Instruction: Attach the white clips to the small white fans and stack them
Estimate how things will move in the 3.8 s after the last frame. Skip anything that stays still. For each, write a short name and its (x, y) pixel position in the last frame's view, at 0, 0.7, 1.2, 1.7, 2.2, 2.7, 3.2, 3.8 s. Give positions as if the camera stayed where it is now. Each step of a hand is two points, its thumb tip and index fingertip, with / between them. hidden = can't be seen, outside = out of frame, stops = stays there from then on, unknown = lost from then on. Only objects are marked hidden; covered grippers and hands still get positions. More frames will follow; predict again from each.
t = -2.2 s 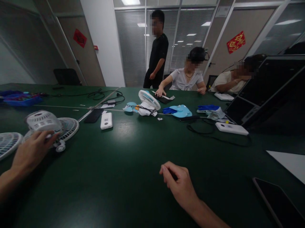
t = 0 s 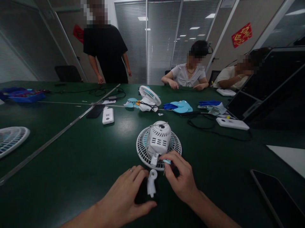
white plastic clip: (152, 182) (148, 177) (152, 172) (150, 167) (152, 166) stops
light blue knob bolt: (166, 161) (168, 161) (171, 157) (167, 166) (164, 166) (160, 164) (158, 160) (158, 162)
left hand: (151, 205)/(151, 181) (146, 179)/(150, 169) (151, 177)/(151, 167) (149, 170)/(148, 163) (149, 178)/(152, 159) (148, 177)/(150, 156) (149, 179)/(150, 156) (148, 177)/(150, 154)
right hand: (166, 164)/(160, 161) (165, 163)/(164, 160) (166, 157)/(168, 155) (161, 167)/(165, 164) (159, 169)/(161, 163) (161, 170)/(156, 157) (159, 161)/(159, 163) (162, 160)/(160, 166)

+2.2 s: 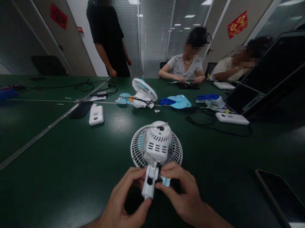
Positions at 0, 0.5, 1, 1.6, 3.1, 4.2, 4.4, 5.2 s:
light blue knob bolt: (166, 181) (160, 177) (157, 173) stops
left hand: (147, 197)/(149, 173) (145, 197)/(148, 170) (147, 200)/(148, 168) stops
right hand: (159, 184)/(162, 178) (161, 183)/(155, 168) (159, 174)/(159, 176) (163, 172)/(160, 179) (165, 178)/(160, 173) (163, 175)/(159, 178) (163, 177)/(160, 173) (162, 171)/(161, 174)

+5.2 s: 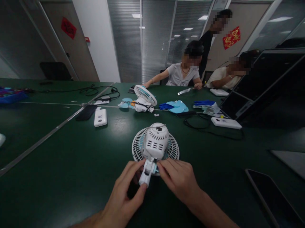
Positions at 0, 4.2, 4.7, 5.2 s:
small white fan with blue motor cap: hidden hidden (100, 161) (143, 139)
white plastic clip: (147, 172) (19, 136) stops
light blue knob bolt: (156, 168) (29, 130) stops
white plastic clip: hidden hidden (133, 145) (167, 138)
white round knob nut: hidden hidden (101, 208) (144, 170)
right hand: (160, 165)/(159, 169) (159, 162)/(161, 174) (160, 164)/(159, 172) (169, 151)/(167, 136)

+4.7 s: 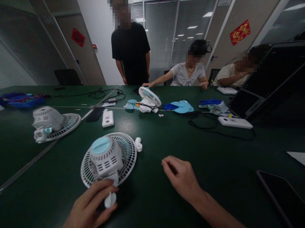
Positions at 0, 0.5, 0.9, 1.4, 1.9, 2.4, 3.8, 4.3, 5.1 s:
small white fan with blue motor cap: (108, 158) (148, 138) stops
white plastic clip: (139, 144) (171, 138) (174, 146) (158, 174) (152, 167) (150, 163) (150, 162) (150, 160) (150, 163)
white round knob nut: (111, 200) (149, 167) (135, 155) (135, 158) (136, 159) (136, 159) (145, 157) stops
white knob bolt: hidden hidden hidden hidden hidden hidden (165, 151) (159, 152) (154, 154)
left hand: (111, 203)/(114, 190) (149, 174)/(155, 162) (135, 158)/(142, 153) (137, 163)/(142, 155) (137, 166)/(143, 156) (138, 166)/(144, 156) (143, 165)/(150, 151) (144, 161)/(144, 153) (143, 162)/(147, 152)
right hand: (165, 162)/(164, 170) (174, 151)/(171, 135) (173, 148)/(171, 141) (156, 176)/(154, 172) (154, 170)/(150, 160) (150, 162)/(148, 158) (162, 155)/(163, 151) (158, 157)/(157, 150) (156, 159)/(152, 151)

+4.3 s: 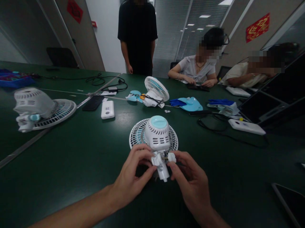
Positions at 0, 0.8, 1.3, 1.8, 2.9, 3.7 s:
white knob bolt: (171, 158) (165, 160) stops
right hand: (171, 163)/(169, 155) (167, 165)/(163, 155) (168, 164)/(165, 160) (177, 167)/(167, 168) (170, 165)/(166, 161) (168, 164)/(165, 161)

